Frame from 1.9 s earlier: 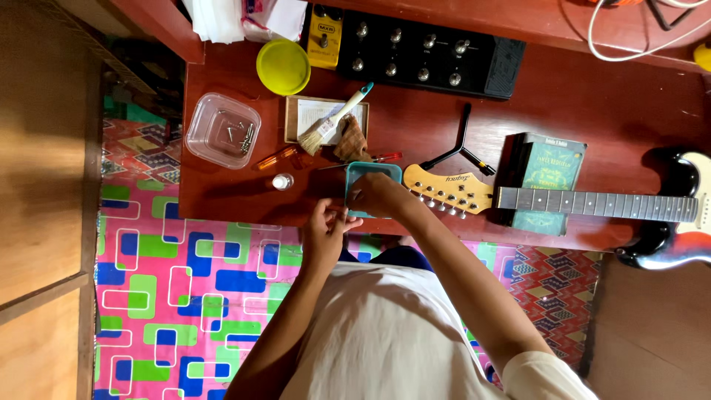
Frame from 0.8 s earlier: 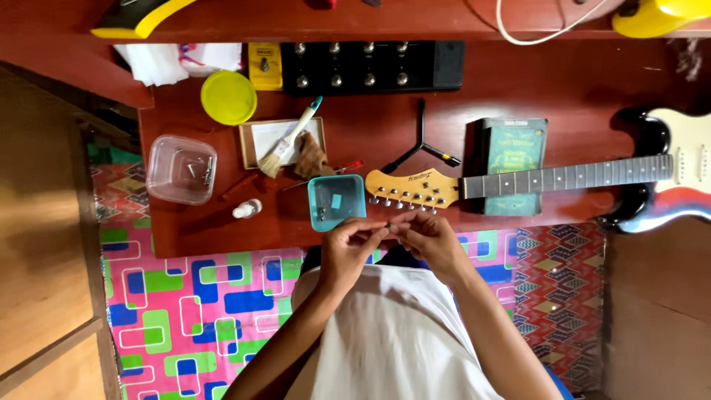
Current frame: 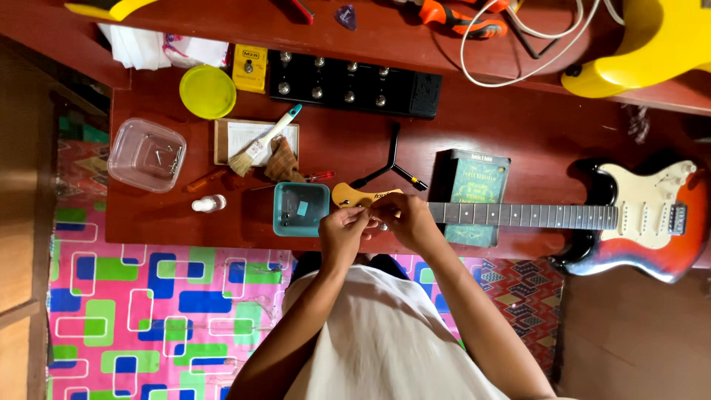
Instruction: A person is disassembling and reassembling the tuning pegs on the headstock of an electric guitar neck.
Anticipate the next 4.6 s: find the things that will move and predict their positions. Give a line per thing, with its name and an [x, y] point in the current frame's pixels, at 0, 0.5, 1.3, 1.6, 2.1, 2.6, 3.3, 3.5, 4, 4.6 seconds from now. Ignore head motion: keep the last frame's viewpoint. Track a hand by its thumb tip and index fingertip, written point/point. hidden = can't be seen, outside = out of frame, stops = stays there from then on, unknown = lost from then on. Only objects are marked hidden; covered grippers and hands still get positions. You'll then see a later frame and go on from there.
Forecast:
teal square plastic container: [301, 209] [301, 209] [301, 209] [301, 209] [287, 208] [286, 208] [288, 209] [290, 210] [281, 206] [278, 207]
left hand: [372, 213]/[369, 209] [369, 220]/[368, 214] [346, 239]/[346, 228] [278, 219]/[267, 208] [262, 212]/[255, 200] [316, 227]/[303, 211] [295, 245]/[302, 236] [291, 248]/[300, 240] [280, 250]/[293, 227] [377, 219]/[371, 216]
right hand: [375, 214]/[372, 206] [374, 214]/[368, 209] [372, 218]/[377, 206] [370, 217]/[379, 215] [370, 218]/[379, 214] [366, 215]/[376, 210] [370, 218]/[377, 215] [370, 215]/[378, 211] [372, 215]/[377, 209] [394, 181]/[401, 170]

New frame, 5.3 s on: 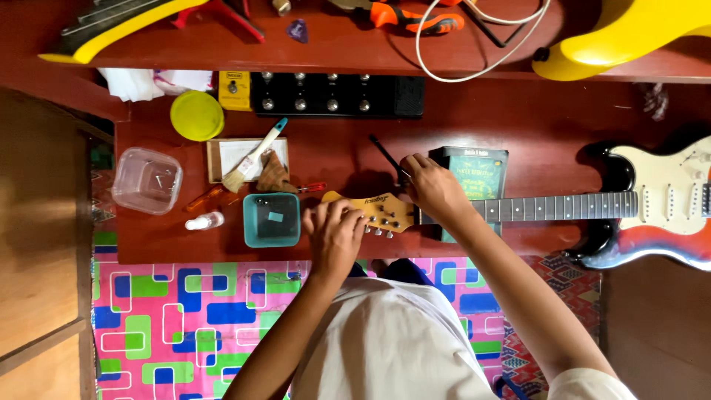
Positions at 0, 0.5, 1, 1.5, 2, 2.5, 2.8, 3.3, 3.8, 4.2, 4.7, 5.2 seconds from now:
black Y-shaped socket wrench: [402, 174] [403, 196] [391, 211] [411, 243] [407, 281] [387, 253] [379, 233] [360, 229] [360, 225] [365, 237] [374, 207] [381, 211]
left hand: [368, 218]/[360, 216] [364, 220]/[354, 212] [359, 221]/[356, 215] [366, 225]/[370, 225] [363, 220]/[362, 216] [362, 224]/[364, 218] [357, 215]/[375, 206] [370, 266]/[359, 244] [326, 243]/[336, 230] [372, 172]/[380, 161] [372, 237]/[362, 229] [338, 226]/[349, 221]
right hand: [405, 188]/[407, 171] [394, 205]/[397, 195] [386, 221]/[388, 205] [398, 244]/[399, 238] [393, 285]/[400, 274] [378, 254]/[384, 246] [370, 237]/[373, 230] [370, 239]/[367, 227] [355, 196]/[359, 189] [381, 249]/[360, 238] [364, 207]/[378, 221] [371, 190]/[388, 198]

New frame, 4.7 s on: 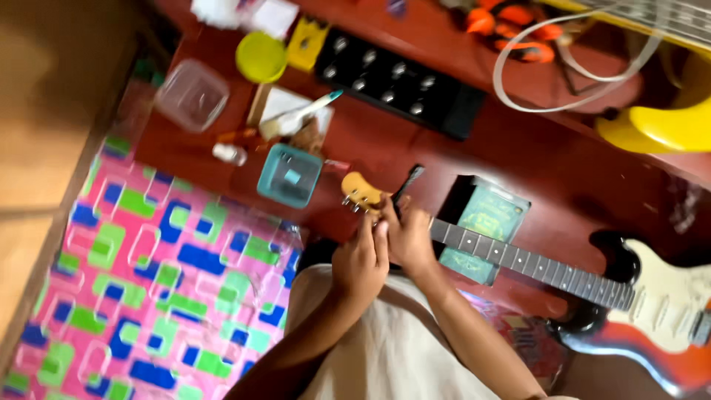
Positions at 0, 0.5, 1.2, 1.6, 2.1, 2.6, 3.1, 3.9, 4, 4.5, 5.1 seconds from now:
black Y-shaped socket wrench: [397, 201] [404, 205] [389, 226] [387, 196] [407, 218] [385, 227] [276, 216] [434, 201] [437, 193] [433, 186] [411, 190]
left hand: [385, 226]/[378, 216] [358, 203]/[370, 203] [439, 171]/[444, 168] [355, 199]/[363, 197] [375, 194]/[388, 185] [461, 162]/[476, 166] [278, 114]/[309, 116] [362, 221]/[359, 221] [361, 220]/[360, 219] [362, 218]/[361, 220] [363, 214]/[360, 218]
right hand: [386, 199]/[392, 218] [402, 182]/[414, 197] [384, 212]/[389, 217] [378, 191]/[425, 158] [410, 197]/[415, 215] [355, 264]/[378, 234] [369, 216]/[376, 210] [432, 208]/[438, 215] [434, 203]/[441, 204] [434, 198]/[437, 194] [417, 197]/[417, 193]

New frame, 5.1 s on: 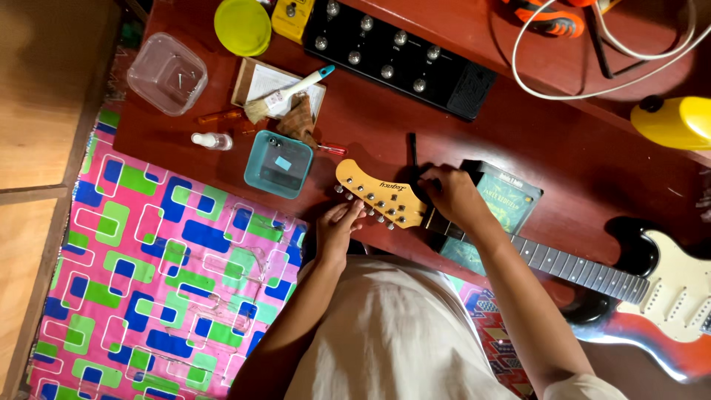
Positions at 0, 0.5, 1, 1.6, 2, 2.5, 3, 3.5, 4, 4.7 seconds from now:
black Y-shaped socket wrench: [416, 176] [410, 169] [401, 172] [401, 172] [401, 172] [401, 172] [401, 172] [401, 172] [401, 172] [408, 166]
small metal tuner nut: [274, 142] [274, 142] [287, 162] [305, 191] [320, 214] [355, 196] [356, 182] hidden hidden hidden
left hand: [363, 202]/[360, 204] [335, 214]/[345, 209] [242, 189]/[239, 176] [229, 178]/[239, 163] [309, 221]/[315, 214] [349, 200]/[355, 195] [354, 193]/[356, 187] [346, 198]/[352, 193] [349, 195]/[348, 190] [361, 191]/[360, 185]
right hand: [421, 184]/[421, 178] [413, 179]/[419, 174] [291, 156]/[288, 167] [264, 164]/[274, 163] [313, 217]/[314, 217] [349, 200]/[354, 198] [358, 186]/[360, 186] [362, 194]/[362, 189] [361, 193]/[360, 190] [416, 179]/[416, 168]

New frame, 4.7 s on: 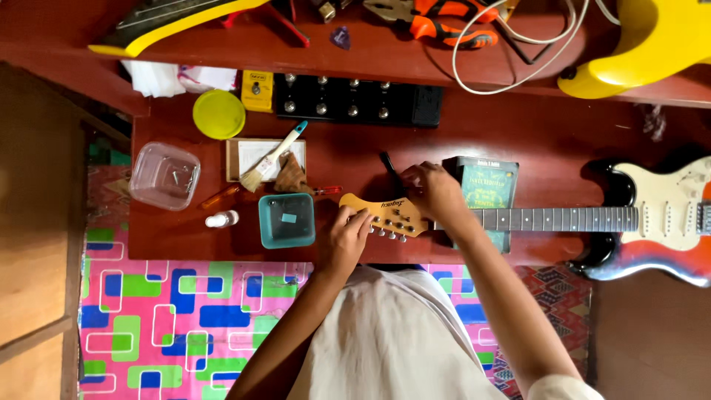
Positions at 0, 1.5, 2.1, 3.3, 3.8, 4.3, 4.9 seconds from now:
black Y-shaped socket wrench: [400, 182] [420, 187] [428, 207] [414, 204] [413, 205] [413, 208] [409, 209]
right hand: [411, 191]/[408, 182] [410, 190]/[406, 173] [417, 208]/[419, 189] [403, 207]/[404, 186] [402, 209]/[403, 186] [403, 212]/[405, 189] [399, 214]/[400, 192]

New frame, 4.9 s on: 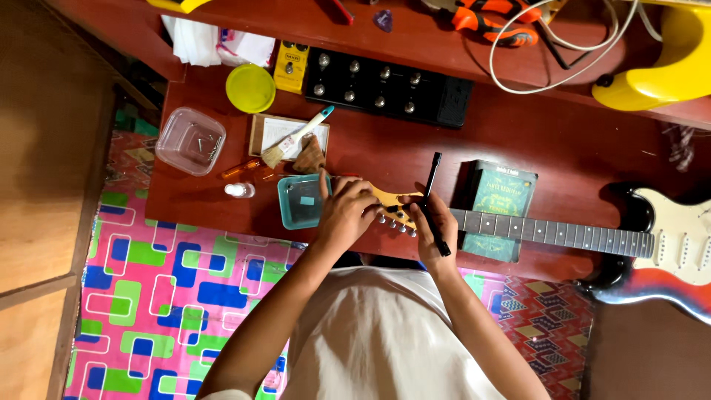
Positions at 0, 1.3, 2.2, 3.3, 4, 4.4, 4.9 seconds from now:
black Y-shaped socket wrench: [423, 202] [395, 203] [386, 230] [396, 201] [398, 190] [392, 193] [395, 202]
left hand: [380, 210]/[378, 205] [362, 203]/[369, 210] [434, 185]/[449, 182] [375, 142]/[385, 138] [409, 199]/[399, 174] [368, 205]/[377, 193] [409, 129]/[424, 130]
right hand: [413, 205]/[417, 184] [385, 217]/[390, 198] [369, 247]/[378, 268] [412, 208]/[408, 193] [379, 204]/[390, 211] [389, 158]/[392, 125] [392, 243]/[398, 207]

